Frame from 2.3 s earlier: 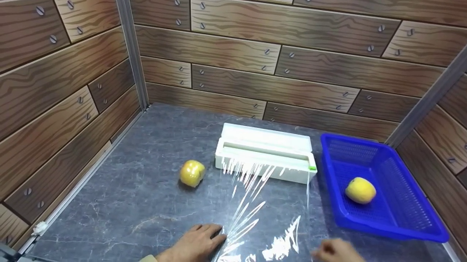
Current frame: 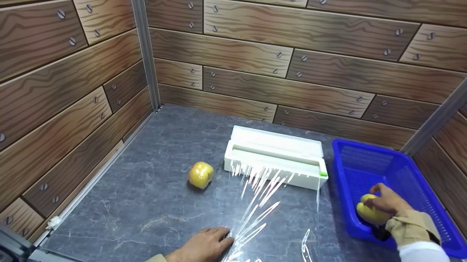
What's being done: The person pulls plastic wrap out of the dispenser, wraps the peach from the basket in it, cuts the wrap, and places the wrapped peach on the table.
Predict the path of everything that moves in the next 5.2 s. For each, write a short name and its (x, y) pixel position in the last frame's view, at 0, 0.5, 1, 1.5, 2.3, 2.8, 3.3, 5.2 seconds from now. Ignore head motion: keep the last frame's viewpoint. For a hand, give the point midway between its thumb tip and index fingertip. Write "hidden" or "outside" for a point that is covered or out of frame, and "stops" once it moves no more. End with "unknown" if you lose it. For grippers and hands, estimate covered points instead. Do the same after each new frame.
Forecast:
yellow-red peach: (373, 210) (376, 193) (354, 177) (328, 199) (271, 246) (265, 250) (266, 251) (267, 253)
left hand: (239, 249) (238, 247) (239, 247) (238, 246) (238, 247) (238, 245) (236, 254) (258, 252)
right hand: (372, 200) (381, 180) (359, 165) (328, 184) (267, 234) (263, 244) (264, 237) unknown

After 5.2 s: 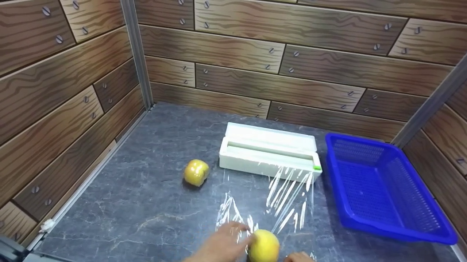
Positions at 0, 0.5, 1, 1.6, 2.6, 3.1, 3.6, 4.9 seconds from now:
yellow-red peach: (263, 247) (266, 247) (265, 245) (265, 237) (262, 227) (263, 221) (262, 219) (266, 208)
clear plastic wrap sheet: hidden hidden hidden (267, 205) (267, 200) (267, 197) (266, 193) (267, 189)
left hand: (255, 246) (284, 248) (281, 245) (276, 237) (273, 215) (272, 223) (266, 223) (271, 206)

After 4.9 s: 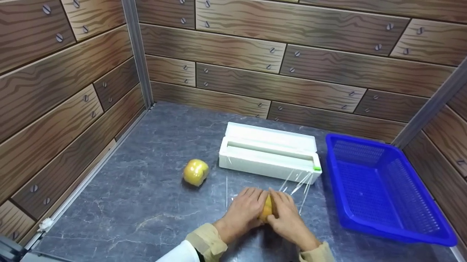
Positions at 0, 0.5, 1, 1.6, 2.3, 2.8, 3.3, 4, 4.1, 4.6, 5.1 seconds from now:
yellow-red peach: (266, 208) (266, 202) (265, 195) (265, 189) (267, 179) stops
clear plastic wrap sheet: (267, 189) (267, 187) (267, 185) (265, 184) (267, 180) (269, 181) (271, 182) (262, 181) stops
left hand: (271, 206) (270, 203) (269, 194) (270, 191) (269, 180) (270, 182) (280, 175) (324, 175) (324, 176) (321, 176) (309, 173)
right hand: (275, 203) (275, 207) (273, 201) (272, 191) (280, 185) (309, 178) (313, 178) (316, 185) stops

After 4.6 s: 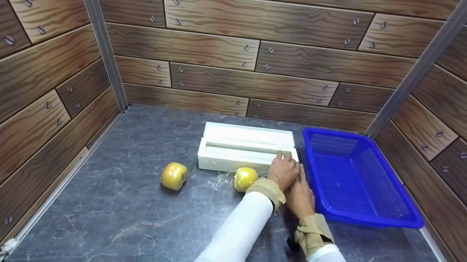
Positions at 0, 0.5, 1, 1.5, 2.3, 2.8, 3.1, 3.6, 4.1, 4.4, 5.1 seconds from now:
yellow-red peach: (246, 180) (246, 180) (246, 180) (246, 180) (246, 180) (246, 180) (246, 180) (246, 180) (245, 178) (246, 182) (243, 196)
clear plastic wrap sheet: (244, 180) (244, 180) (244, 180) (244, 180) (244, 180) (244, 180) (244, 180) (244, 180) (250, 178) (251, 183) (244, 195)
green slide cutter: hidden hidden hidden (249, 157) (220, 155) (205, 153) stops
left hand: (300, 170) (288, 168) (273, 167) (257, 165) (229, 162) (214, 160) (210, 159) (240, 165) (253, 180) (253, 181) (250, 197)
right hand: (295, 178) (295, 178) (296, 178) (296, 178) (296, 177) (295, 177) (296, 177) (295, 178) (296, 177) (297, 176) (255, 201)

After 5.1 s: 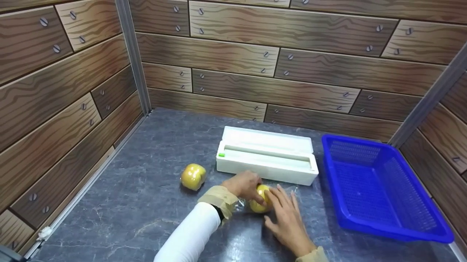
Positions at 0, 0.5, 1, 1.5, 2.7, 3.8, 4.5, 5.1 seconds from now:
yellow-red peach: (261, 199) (257, 210) (258, 213) (262, 213) (265, 213) (270, 224) (277, 203) (263, 196)
clear plastic wrap sheet: (261, 199) (256, 211) (256, 214) (262, 213) (266, 213) (270, 224) (277, 203) (266, 200)
left hand: (267, 201) (264, 204) (267, 200) (271, 214) (275, 216) (283, 223) (276, 200) (269, 186)
right hand: (272, 205) (265, 211) (263, 212) (263, 211) (286, 196) (271, 203) (295, 195) (283, 202)

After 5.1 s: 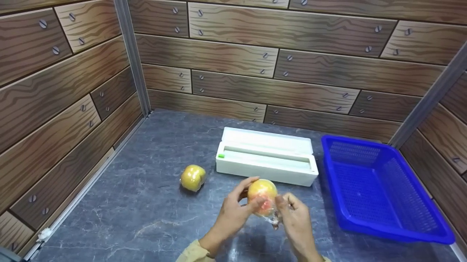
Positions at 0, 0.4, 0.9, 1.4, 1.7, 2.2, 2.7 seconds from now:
yellow-red peach: (263, 197) (255, 193) (253, 195) (253, 198) (254, 197) (253, 195) (250, 193)
clear plastic wrap sheet: (265, 202) (259, 197) stops
left hand: (268, 187) (258, 183) (257, 185) (261, 187) (267, 197) (264, 192) (260, 189)
right hand: (282, 203) (275, 199) (274, 201) (271, 208) (272, 210) (280, 195) (276, 206)

